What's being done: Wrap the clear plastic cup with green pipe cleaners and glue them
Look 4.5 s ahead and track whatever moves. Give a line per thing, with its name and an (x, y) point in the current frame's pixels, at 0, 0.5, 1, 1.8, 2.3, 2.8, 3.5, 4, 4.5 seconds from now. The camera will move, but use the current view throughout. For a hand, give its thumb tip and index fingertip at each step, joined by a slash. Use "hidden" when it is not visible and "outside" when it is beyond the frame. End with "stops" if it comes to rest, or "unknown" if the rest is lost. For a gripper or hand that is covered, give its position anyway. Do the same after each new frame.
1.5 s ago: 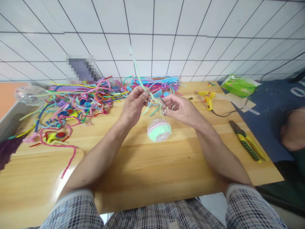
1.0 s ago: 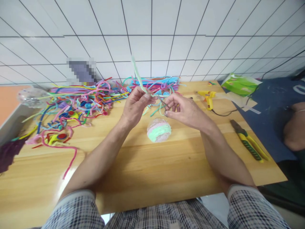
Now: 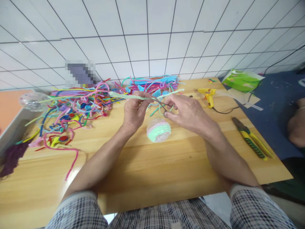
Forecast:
light green pipe cleaner: (145, 99) (146, 99) (145, 98) (147, 100) (148, 96) (149, 96) (150, 97) stops
left hand: (153, 98)/(150, 100) (155, 99)/(152, 102) (158, 101)/(152, 102) (158, 105)/(153, 103) (157, 102)/(151, 101) (158, 102)/(154, 105) (159, 104)/(153, 108) (160, 106)/(152, 108) (161, 108)/(154, 110)

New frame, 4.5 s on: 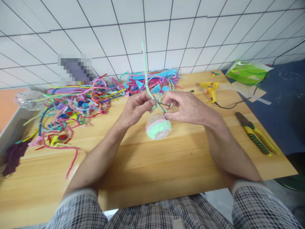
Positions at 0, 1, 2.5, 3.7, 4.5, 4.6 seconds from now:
light green pipe cleaner: (150, 93) (149, 93) (147, 91) (139, 86) stops
small metal scissors: (162, 106) (161, 105) (168, 100) (192, 98) (192, 105) (192, 105)
left hand: (160, 104)/(153, 106) (160, 102)/(151, 106) (158, 101)/(153, 104) (150, 93)/(143, 97) (151, 92)/(145, 95) (151, 91)/(145, 95)
right hand: (166, 115)/(168, 108) (165, 115)/(166, 107) (165, 110)/(170, 104) (193, 104)/(193, 101) (189, 96)/(188, 96) (176, 97)/(175, 95)

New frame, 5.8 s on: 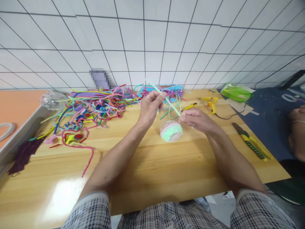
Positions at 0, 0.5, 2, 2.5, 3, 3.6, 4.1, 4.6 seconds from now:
light green pipe cleaner: (163, 95) (153, 93) (176, 115) (174, 124) (178, 127) (176, 130) (171, 129) (169, 124)
small metal scissors: hidden hidden hidden hidden (194, 113) (187, 114) (185, 113) (183, 115)
left hand: (169, 91)/(161, 101) (137, 78)/(139, 85) (169, 88)/(173, 88) (180, 104)/(181, 102) (188, 106)/(185, 106) (199, 108)/(184, 106) (196, 105)/(178, 109) (192, 105)/(177, 111)
right hand: (177, 118)/(178, 124) (185, 115)/(182, 116) unknown

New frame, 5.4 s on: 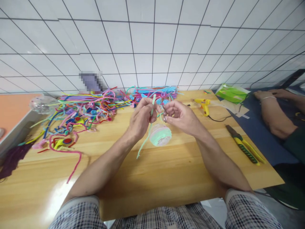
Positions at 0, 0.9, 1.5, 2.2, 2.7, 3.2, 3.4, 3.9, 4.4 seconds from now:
light green pipe cleaner: (151, 128) (153, 127) (156, 127) (156, 128) (159, 127) (161, 127) stops
left hand: (157, 106)/(154, 106) (160, 103)/(155, 107) (161, 104)/(156, 105) (163, 105)/(157, 107) stops
right hand: (162, 119)/(163, 111) (163, 113)/(162, 109) (162, 114)/(163, 110) (161, 115)/(163, 112) (163, 117)/(165, 113) (165, 118)/(165, 115) (165, 119)/(166, 115) (165, 120)/(167, 116) (167, 118)/(168, 113)

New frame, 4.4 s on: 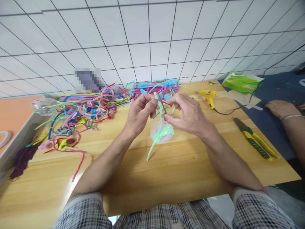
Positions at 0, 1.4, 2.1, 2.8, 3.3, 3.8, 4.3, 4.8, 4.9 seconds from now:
light green pipe cleaner: (161, 124) (165, 126) (165, 127) (165, 127) (166, 126) (166, 127) (167, 128) (168, 126) (169, 126)

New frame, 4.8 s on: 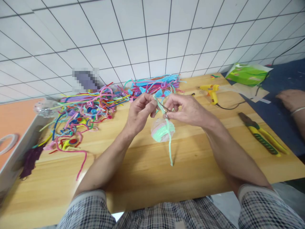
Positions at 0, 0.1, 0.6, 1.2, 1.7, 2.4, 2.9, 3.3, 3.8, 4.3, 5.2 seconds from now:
light green pipe cleaner: (167, 124) (168, 124) (169, 125) (170, 123) (171, 123) (163, 123) (168, 121) (169, 121) (168, 123) (166, 115) (142, 95)
small metal scissors: (164, 108) (165, 108) (165, 106) (162, 106) (164, 107) (177, 105) (191, 102) (192, 103) (194, 106) (192, 111) (192, 111)
left hand: (159, 101)/(154, 105) (160, 101)/(155, 105) (160, 100)/(155, 109) (158, 100)/(150, 108) (159, 103)/(150, 109) (155, 98)/(146, 105) (158, 101)/(150, 107) (158, 102)/(151, 107) (158, 103)/(150, 104) (155, 94)/(145, 100) (120, 81)/(113, 89)
right hand: (166, 115)/(168, 111) (168, 113)/(168, 110) (168, 112)/(167, 110) (166, 111)/(164, 107) (167, 111)/(165, 107) (171, 112)/(175, 107) (191, 107)/(192, 105) (190, 108)/(194, 105) (197, 109)/(196, 110) unknown

